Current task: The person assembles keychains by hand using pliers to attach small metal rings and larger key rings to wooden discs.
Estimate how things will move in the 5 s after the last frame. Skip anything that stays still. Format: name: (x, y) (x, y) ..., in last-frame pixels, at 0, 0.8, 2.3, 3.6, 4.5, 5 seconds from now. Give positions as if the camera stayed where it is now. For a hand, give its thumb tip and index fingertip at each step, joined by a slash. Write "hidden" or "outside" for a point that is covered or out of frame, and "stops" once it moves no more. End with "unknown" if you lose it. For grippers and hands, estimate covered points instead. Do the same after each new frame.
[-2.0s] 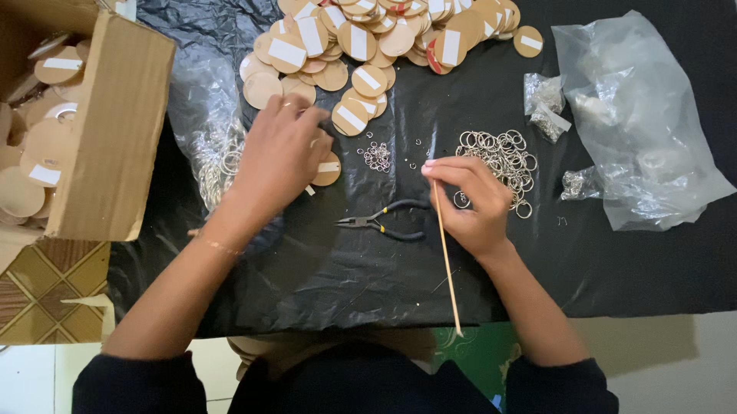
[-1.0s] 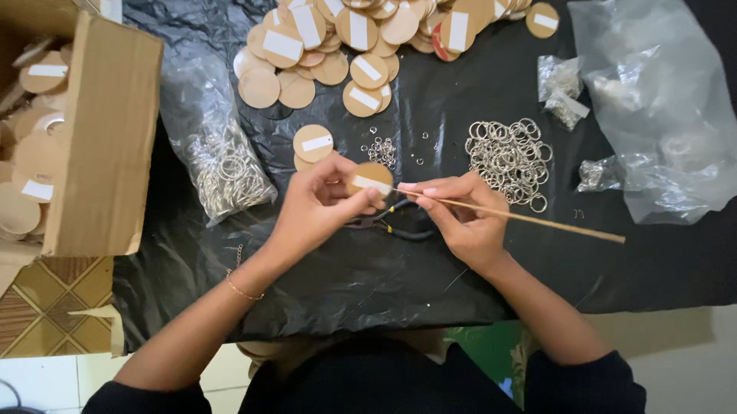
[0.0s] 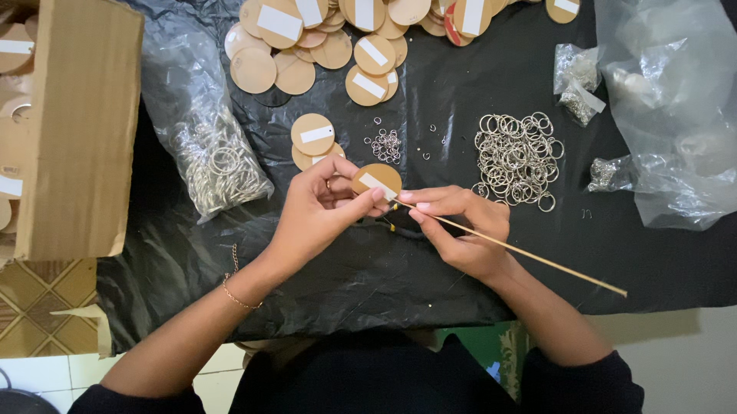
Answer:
long wooden skewer: (510, 247) (499, 271) (514, 291) (452, 310) (414, 314) (429, 246)
wooden disc with white label: (377, 184) (377, 185) (396, 207) (403, 208) (402, 220) (384, 306)
left hand: (383, 195)/(374, 184) (388, 195)/(376, 190) (364, 238)/(341, 212) (393, 212)/(404, 205) (405, 226)/(411, 216) (384, 324)/(399, 306)
right hand: (409, 210)/(419, 210) (409, 211)/(416, 216) (429, 218)/(440, 226) (417, 221)/(418, 221) (434, 193)/(419, 200) (484, 151)/(451, 164)

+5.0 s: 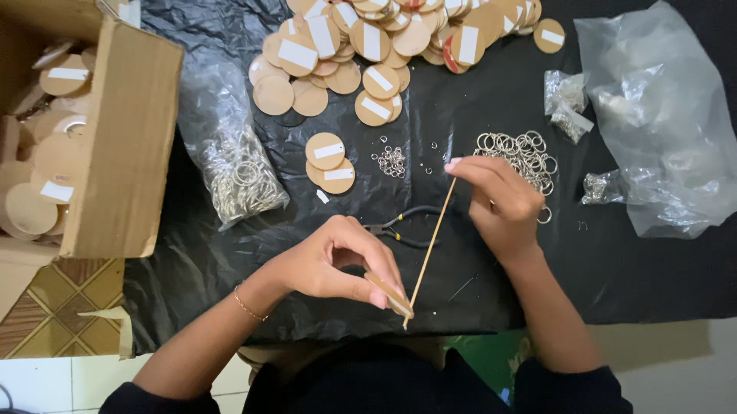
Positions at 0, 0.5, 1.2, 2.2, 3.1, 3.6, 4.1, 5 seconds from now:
long wooden skewer: (431, 247) (452, 206) (536, 161) (538, 222) (505, 250) (488, 258) (465, 289) (437, 242)
wooden disc with white label: (389, 294) (381, 243) (326, 150) stops
wooden disc with white label: (273, 94) (273, 94) (276, 98) (364, 157) (395, 204) (398, 213) (400, 222) (405, 323)
left hand: (390, 311)/(403, 295) (390, 255)/(387, 242) (291, 119)/(274, 84) (366, 160)/(368, 166) (399, 211)/(406, 198) (403, 217)/(410, 205) (409, 228)/(416, 222) (403, 336)/(411, 332)
right hand: (478, 161)/(449, 173) (458, 162)/(456, 159) (459, 181)/(447, 192) (445, 198)/(452, 200) (421, 209)/(433, 214) (414, 208)/(423, 214) (412, 220)/(417, 216) (466, 170)/(450, 177)

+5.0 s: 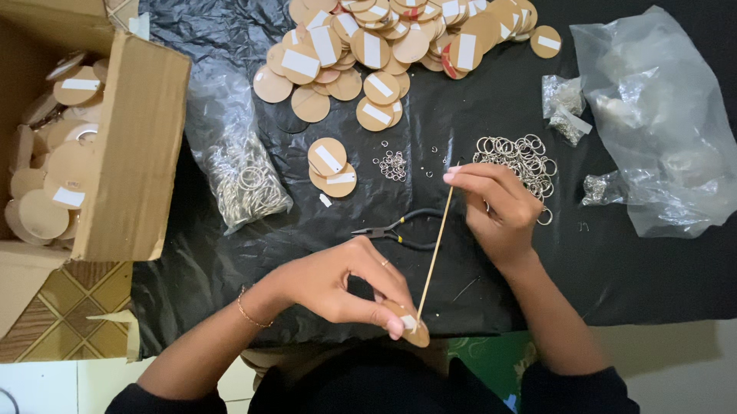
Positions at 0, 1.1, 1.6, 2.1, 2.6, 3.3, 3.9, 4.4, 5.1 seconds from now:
long wooden skewer: (438, 244) (537, 201) (527, 231) (537, 235) (510, 235) (503, 245) (501, 252) (520, 252) (511, 260)
wooden disc with white label: (407, 324) (328, 155) stops
wooden disc with white label: (374, 114) (374, 114) (377, 117) (371, 131) (380, 192) (389, 207) (392, 206) (381, 212) (384, 209)
left hand: (404, 335)/(413, 332) (328, 166)/(329, 140) (382, 143)/(370, 106) (374, 112)/(379, 105) (391, 198)/(392, 185) (395, 205)/(399, 215) (388, 200)/(415, 202) (392, 207)/(390, 188) (393, 196)/(395, 183)
right hand: (465, 173)/(449, 180) (459, 185)/(444, 182) (454, 197)/(446, 194) (464, 195)/(452, 196) (439, 209)/(426, 204) (432, 212)/(424, 207) (433, 210)/(421, 206) (449, 216)/(429, 208) (440, 221)/(422, 213)

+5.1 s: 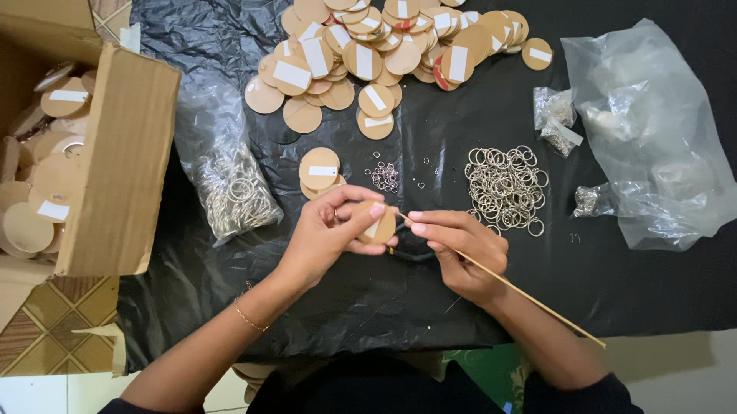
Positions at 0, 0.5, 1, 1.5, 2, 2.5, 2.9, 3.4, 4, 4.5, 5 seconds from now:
long wooden skewer: (500, 278) (511, 265) (494, 274) (493, 276) (478, 292) (429, 302) (420, 311) (503, 116) (474, 136) stops
black-handled pliers: (398, 244) (398, 244) (398, 244) (398, 244) (398, 244) (398, 244) (398, 244) (398, 244) (383, 252) (454, 219) (479, 148)
wooden disc with white label: (374, 222) (380, 222) (380, 224) (379, 224) (383, 229) (390, 233) (412, 291) (388, 365) (326, 277) (340, 266) (384, 243)
left hand: (383, 210)/(386, 197) (388, 222)/(386, 219) (393, 226)/(389, 224) (394, 225)/(390, 224) (392, 236)/(392, 230) (402, 241)/(405, 231) (419, 291)/(421, 291) (396, 366)/(403, 365) (328, 272)/(340, 260) (344, 260)/(355, 248) (387, 242)/(395, 234)
right hand: (429, 238)/(411, 229) (433, 231)/(434, 228) (418, 235)/(418, 235) (420, 234)/(418, 236) (417, 239)/(411, 241) (398, 247)/(409, 226) (424, 218)/(412, 223) (526, 161)/(522, 154) (397, 282)/(403, 259) (461, 238)/(434, 240) (482, 165)/(499, 170)

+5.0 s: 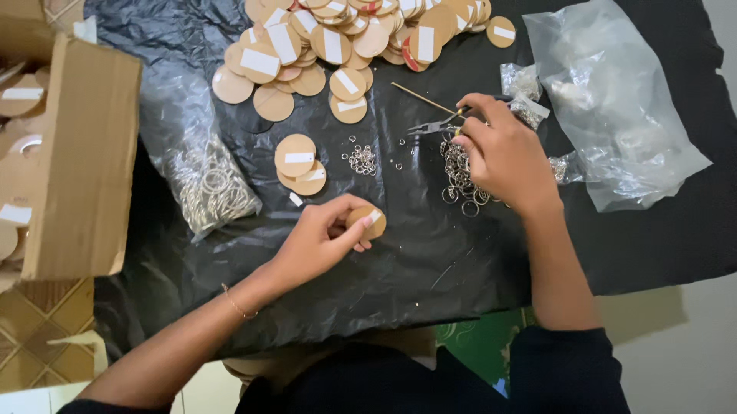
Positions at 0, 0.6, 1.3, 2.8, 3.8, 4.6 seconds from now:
black-handled pliers: (451, 124) (442, 131) (404, 175) (390, 193) (394, 192) (397, 191)
wooden disc with white label: (365, 222) (365, 217) (346, 196) (338, 204) stops
small metal jump ring: (402, 141) (402, 140) (366, 186) (352, 197) (354, 202) (358, 200)
left hand: (369, 221)/(376, 213) (367, 218)/(378, 208) (350, 196)/(353, 190) (358, 203)/(344, 206) (349, 206)/(347, 199) (351, 204)/(352, 197)
right hand: (455, 139)/(472, 143) (447, 138)/(464, 146) (415, 179)/(427, 185) (401, 201)/(416, 208) (407, 194)/(421, 220) (412, 193)/(420, 211)

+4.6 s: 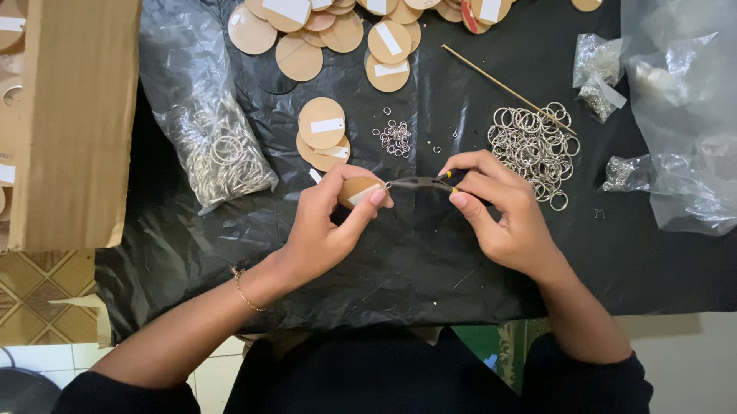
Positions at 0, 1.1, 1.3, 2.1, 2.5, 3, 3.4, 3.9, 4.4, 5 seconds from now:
black-handled pliers: (438, 184) (441, 176) (443, 172) (443, 184) (432, 181) (414, 203) stops
wooden disc with white label: (362, 192) (365, 194) (364, 195) (369, 206) (367, 204) (369, 202) (365, 191) (380, 207) stops
small metal jump ring: (388, 185) (384, 182) (384, 182) (393, 203) (391, 201) (395, 198) (389, 188) (405, 208) (410, 215) (407, 214)
metal key ring with chain: hidden hidden hidden hidden hidden hidden (500, 140) (444, 201) (440, 214) (437, 214)
left hand: (382, 194)/(384, 185) (375, 190)/(380, 190) (379, 190)/(379, 191) (390, 213)/(384, 199) (387, 210)/(383, 198) (389, 205)/(389, 198) (387, 192)/(388, 184) (396, 209)/(403, 203) (401, 219)/(408, 212) (397, 215)/(404, 208)
right hand: (455, 189)/(460, 209) (447, 189)/(462, 188) (448, 183)/(464, 182) (457, 187)/(450, 215) (436, 188)/(450, 196) (449, 173)/(448, 172) (499, 136)/(505, 135) (452, 198)/(460, 190) (447, 213)/(451, 205) (443, 213)/(447, 206)

